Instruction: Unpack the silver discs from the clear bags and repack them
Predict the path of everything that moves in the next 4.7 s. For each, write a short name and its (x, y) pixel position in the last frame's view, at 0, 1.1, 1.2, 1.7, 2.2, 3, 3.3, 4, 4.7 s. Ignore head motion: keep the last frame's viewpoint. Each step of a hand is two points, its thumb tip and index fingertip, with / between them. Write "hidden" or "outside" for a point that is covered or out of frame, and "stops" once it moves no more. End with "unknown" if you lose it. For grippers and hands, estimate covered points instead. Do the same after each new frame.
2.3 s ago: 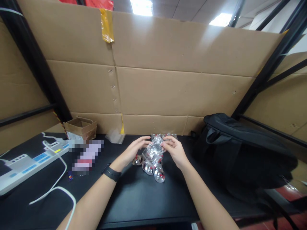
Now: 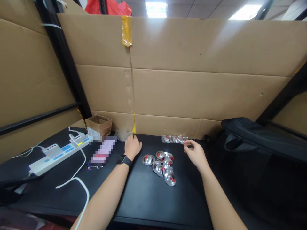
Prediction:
left hand: (140, 142)/(136, 137) (135, 141)/(130, 142) (137, 143)/(132, 142) (138, 142)/(133, 139) (125, 137)/(118, 130) (129, 134)/(126, 128) (127, 135)/(127, 129) (129, 134)/(127, 129) (157, 145)/(159, 137)
right hand: (185, 147)/(183, 144) (182, 150)/(180, 148) (182, 150)/(180, 148) (180, 150)/(178, 148) (177, 151)/(175, 149) (175, 153)/(173, 151) (175, 152)/(173, 150) (170, 145)/(167, 138) (163, 136)/(161, 137)

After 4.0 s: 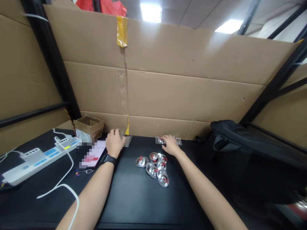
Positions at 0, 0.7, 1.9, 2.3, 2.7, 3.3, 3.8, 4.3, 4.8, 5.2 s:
clear plastic bag: (160, 141) (157, 138) (162, 146) (160, 143) (158, 142) (157, 147) (159, 145) (167, 140) (158, 139) (156, 139)
silver disc with red mark: (161, 141) (157, 140) (162, 148) (162, 146) (162, 146) (159, 148) (151, 146) (152, 158) (154, 161) (154, 161)
left hand: (123, 136)/(120, 131) (151, 147)/(153, 138) (159, 152)/(160, 151) (150, 143)/(150, 145) (146, 146)/(152, 142) (154, 149)/(155, 148) (151, 146)/(151, 146) (154, 163)/(155, 161) (155, 147)/(150, 145) (155, 147)/(149, 143)
right hand: (164, 146)/(161, 139) (157, 138)/(156, 138) (164, 149)/(163, 144) (165, 148)/(165, 143) (165, 148)/(164, 142) (163, 150)/(164, 142) (168, 144)/(170, 140) (174, 142)/(177, 139) (164, 147)/(167, 142) (160, 150)/(165, 143)

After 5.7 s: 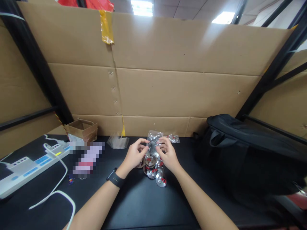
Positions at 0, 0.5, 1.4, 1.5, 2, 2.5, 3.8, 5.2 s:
clear plastic bag: (154, 141) (154, 145) (153, 146) (154, 145) (148, 141) (130, 131) (117, 140) hidden
left hand: (148, 148)/(149, 144) (150, 151)/(151, 144) (146, 148)/(146, 138) (146, 149)/(146, 136) (145, 149)/(149, 149) (127, 140)/(130, 140) (121, 141)/(118, 138) (118, 137)/(117, 139)
right hand: (157, 148)/(159, 140) (158, 148)/(157, 143) (156, 151)/(156, 142) (157, 150)/(157, 141) (156, 150)/(155, 138) (131, 142)/(130, 136) (124, 146)/(119, 144) (120, 147)/(116, 146)

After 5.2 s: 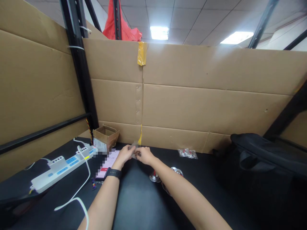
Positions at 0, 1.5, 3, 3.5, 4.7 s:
clear plastic bag: (184, 153) (184, 153) (177, 152) (168, 158) (172, 161)
silver disc with red mark: (184, 153) (184, 153) (178, 152) (168, 158) (173, 162)
left hand: (136, 146)/(135, 148) (131, 154)/(134, 144) (157, 152)/(161, 148) (165, 157)/(165, 153) (165, 157)/(165, 159)
right hand: (138, 156)/(134, 155) (138, 156)/(131, 153) (181, 150)/(179, 151) (173, 159)/(172, 156) (177, 160)/(175, 160)

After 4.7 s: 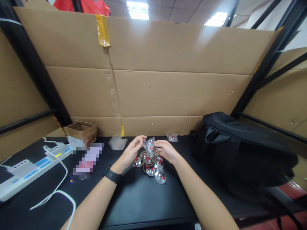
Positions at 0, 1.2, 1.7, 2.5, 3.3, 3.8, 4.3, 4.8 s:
clear plastic bag: (150, 146) (153, 143) (153, 137) (145, 143) (149, 140) (133, 134) (117, 139) hidden
silver disc with red mark: (150, 146) (149, 147) (146, 155) (148, 156) (148, 156) hidden hidden hidden
left hand: (142, 142)/(143, 145) (146, 148)/(146, 148) (150, 153)/(149, 146) (139, 139)/(135, 139) (142, 144)/(146, 143) (116, 142)/(109, 133) (115, 143)/(113, 136) (120, 149)/(117, 137)
right hand: (154, 144)/(154, 145) (160, 138)/(160, 138) (160, 137)/(164, 137) (150, 148)/(148, 145) (152, 145)/(150, 143) (135, 137)/(134, 139) (118, 143)/(119, 141) (120, 146)/(119, 139)

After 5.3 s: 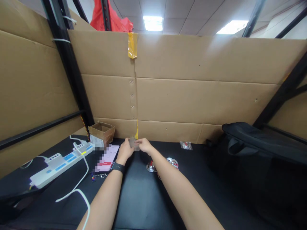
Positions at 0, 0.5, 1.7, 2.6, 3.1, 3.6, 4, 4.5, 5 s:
clear plastic bag: (186, 146) (183, 143) (169, 152) (170, 156) (173, 147) (164, 145) (166, 151) (164, 157) (160, 155)
silver disc with red mark: (186, 146) (183, 143) (173, 153) (174, 164) stops
left hand: (132, 147)/(130, 140) (134, 147)/(131, 136) (167, 154)/(171, 146) (160, 149)/(158, 153) (163, 149)/(163, 147) (164, 150)/(160, 146) (165, 153)/(164, 151) (162, 149)/(161, 148) (159, 150)/(155, 146)
right hand: (138, 146)/(133, 144) (183, 144)/(180, 138) (173, 156)/(171, 151) (174, 154)/(173, 156) (185, 144)/(182, 145) (173, 154)/(178, 146) (173, 154)/(175, 148) (174, 154)/(175, 145) (174, 158)/(166, 150)

